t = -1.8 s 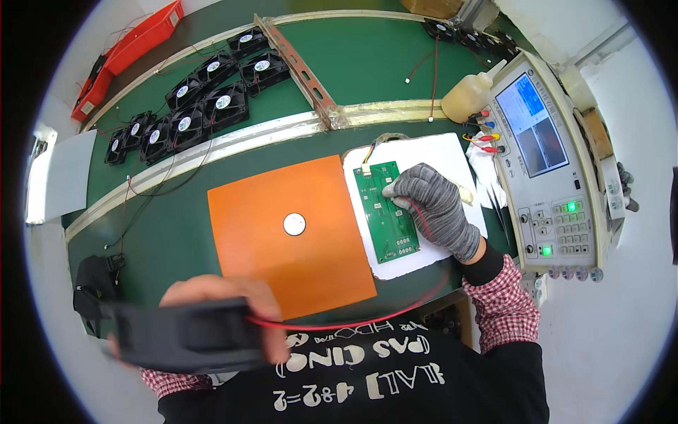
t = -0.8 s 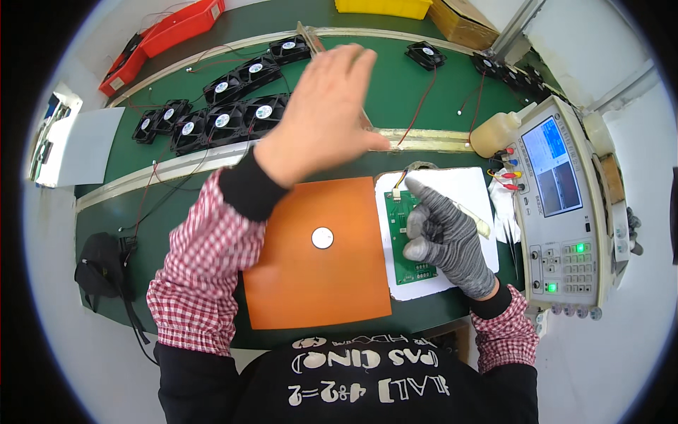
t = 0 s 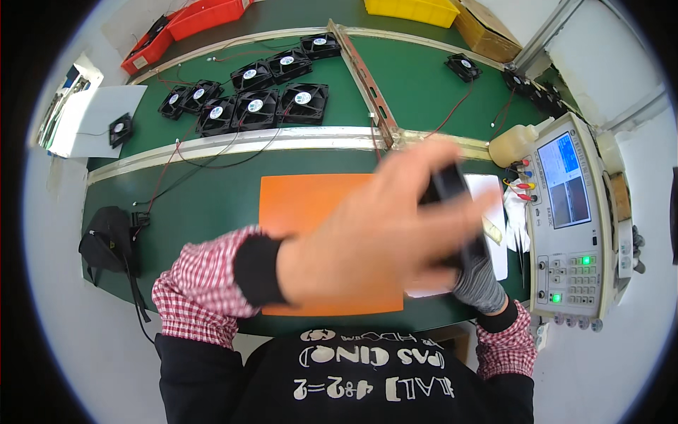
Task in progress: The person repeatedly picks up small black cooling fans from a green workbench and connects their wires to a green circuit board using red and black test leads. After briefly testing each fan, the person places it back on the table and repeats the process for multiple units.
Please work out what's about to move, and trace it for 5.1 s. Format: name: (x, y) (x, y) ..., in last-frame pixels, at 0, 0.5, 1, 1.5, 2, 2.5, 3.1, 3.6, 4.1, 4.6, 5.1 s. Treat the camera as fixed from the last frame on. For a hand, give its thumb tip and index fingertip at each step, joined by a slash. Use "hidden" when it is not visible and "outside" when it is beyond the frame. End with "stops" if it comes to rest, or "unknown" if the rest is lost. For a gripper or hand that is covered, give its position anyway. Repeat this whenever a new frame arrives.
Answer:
black cooling fan: (450, 217) (338, 203) (368, 239) (370, 251) (416, 224) (491, 76) stops
left hand: (438, 219)/(472, 159) (323, 174)/(326, 162) (359, 282)/(378, 201) (360, 285)/(369, 211) (369, 305)/(391, 186) (526, 418)/(537, 418) outside unknown
right hand: (418, 280)/(421, 224) (444, 233)/(442, 217) (438, 229)/(435, 217) (436, 228)/(436, 218) (435, 228)/(437, 219) (443, 214)/(444, 200) (447, 214)/(445, 203) stops

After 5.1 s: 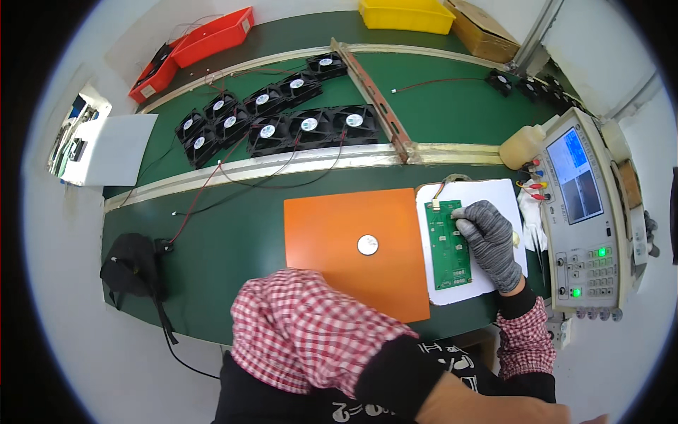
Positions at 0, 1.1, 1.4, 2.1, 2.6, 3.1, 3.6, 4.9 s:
black cooling fan: (355, 124) (291, 154) (364, 234) (376, 258) (390, 284) (434, 227) (529, 102) (529, 102)
black cooling fan: (310, 128) (310, 128) (310, 128) (310, 128) (310, 128) (310, 128) (427, 133) (406, 335)
right hand: (460, 225)/(457, 217) (449, 305)/(438, 280) (433, 306)/(430, 258) (453, 235)/(457, 228) (451, 237)/(459, 231) (450, 235)/(454, 229) (463, 235)/(465, 195) (449, 239)/(447, 229)

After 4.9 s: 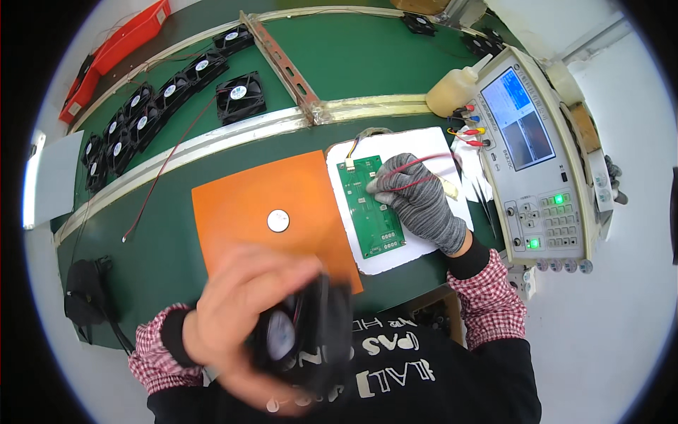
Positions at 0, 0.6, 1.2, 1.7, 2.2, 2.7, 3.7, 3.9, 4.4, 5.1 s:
black cooling fan: (302, 334) (292, 316) (434, 52) stops
black cooling fan: (240, 96) (240, 96) (357, 219) (254, 187) (283, 220) (287, 236) (415, 29) stops
black cooling fan: (233, 39) (233, 39) (233, 39) (233, 39) (233, 39) (233, 39) (233, 39) (233, 39) (243, 40) (284, 223)
left hand: (321, 388)/(312, 274) (296, 375)/(287, 225) (352, 245)/(399, 223) (227, 202)/(260, 177) (262, 232)/(295, 207) (292, 261)/(284, 203) (358, 113)/(341, 106) (370, 133)/(357, 132) (266, 37)/(247, 20) (265, 243)/(300, 231)
right hand: (377, 201)/(373, 190) (378, 199)/(377, 191) (383, 194)/(385, 150) (396, 187)/(386, 179) (383, 190)/(386, 181) (377, 204)/(381, 192) (377, 190)/(381, 179) (376, 193)/(380, 176) (377, 197)/(378, 182) (386, 216)/(369, 202)

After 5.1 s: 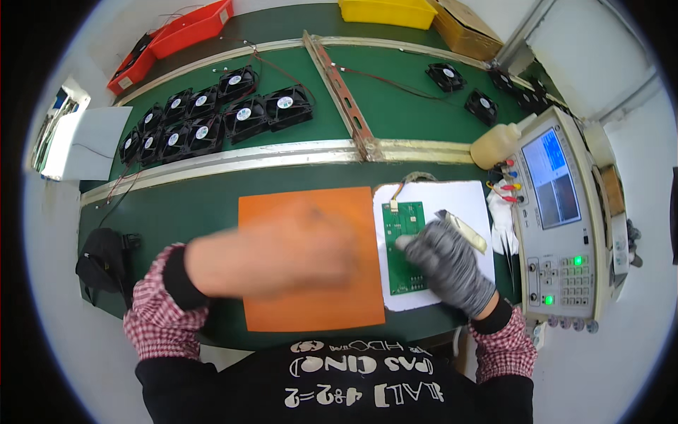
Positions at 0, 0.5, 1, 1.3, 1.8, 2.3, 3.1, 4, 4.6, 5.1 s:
black cooling fan: (323, 252) (335, 254) (335, 253) (335, 253) (318, 331) (365, 259) (332, 285) (337, 300) (332, 299) (338, 302)
small blade with taped handle: (463, 230) (463, 230) (463, 230) (463, 230) (463, 230) (463, 230) (457, 244) (363, 298) (382, 328) (363, 338)
left hand: (302, 267)/(337, 262) (300, 232)/(328, 206) (335, 289)/(342, 214) (335, 287)/(340, 217) (326, 360)/(332, 262) (355, 319)/(378, 181) (338, 329)/(334, 246) (339, 330)/(334, 264) (342, 336)/(346, 323) (326, 297)/(324, 291)
right hand: (416, 257)/(403, 243) (414, 237)/(415, 229) (412, 239)/(419, 233) (413, 239)/(418, 228) (409, 246)/(413, 235) (408, 243)/(414, 233) (456, 246)/(457, 236) (354, 302)/(359, 285) (361, 333)/(388, 314) (342, 348)/(362, 331)

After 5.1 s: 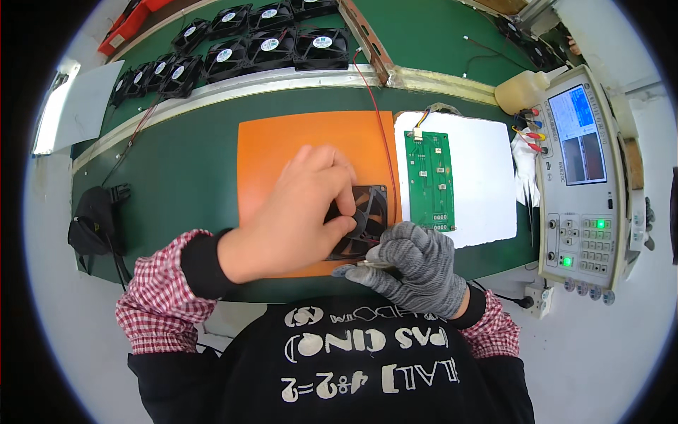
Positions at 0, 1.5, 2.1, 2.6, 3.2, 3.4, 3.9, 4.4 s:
black cooling fan: (355, 223) (352, 227) (353, 226) (362, 223) (243, 54) (304, 93) (354, 187) (417, 170)
small blade with taped handle: (379, 266) (385, 228) (381, 228) (515, 187) stops
left hand: (342, 220)/(340, 209) (344, 269)/(346, 190) (341, 268)/(342, 221) (360, 257)/(368, 182) (241, 85)/(224, 17) (273, 138)/(287, 66) (344, 234)/(358, 152) (378, 175)/(403, 76)
right hand: (354, 280)/(378, 259) (376, 239)/(380, 215) (383, 239)/(383, 211) (420, 237)/(434, 172) (476, 164)/(477, 152) (453, 175)/(454, 162) (433, 178)/(440, 168) (438, 175)/(445, 167)

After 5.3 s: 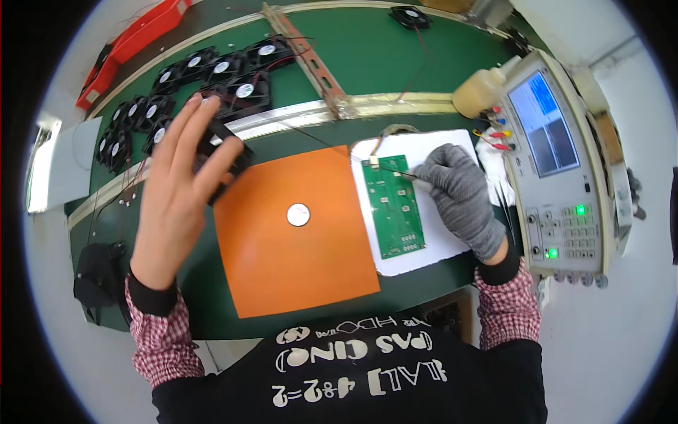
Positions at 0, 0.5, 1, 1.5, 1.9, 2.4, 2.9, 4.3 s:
black cooling fan: (219, 159) (309, 230) (404, 107) (421, 18) stops
black cooling fan: (246, 93) (246, 93) (246, 93) (354, 222) (209, 148) (311, 223) (280, 346) (421, 19)
black cooling fan: (269, 53) (269, 53) (269, 53) (269, 53) (269, 53) (269, 53) (269, 53) (237, 171)
left hand: (221, 179)/(241, 150) (315, 265)/(304, 183) (359, 164)/(363, 65) (306, 226)/(302, 224) (215, 198)/(213, 194) (317, 265)/(317, 183) (312, 369)/(280, 243) (230, 219)/(228, 216)
right hand: (419, 188)/(411, 175) (403, 202)/(402, 191) (406, 198)/(408, 187) (392, 214)/(382, 190) (410, 201)/(404, 189) (394, 201)/(401, 192) (395, 206)/(406, 194) (412, 193)/(411, 186)

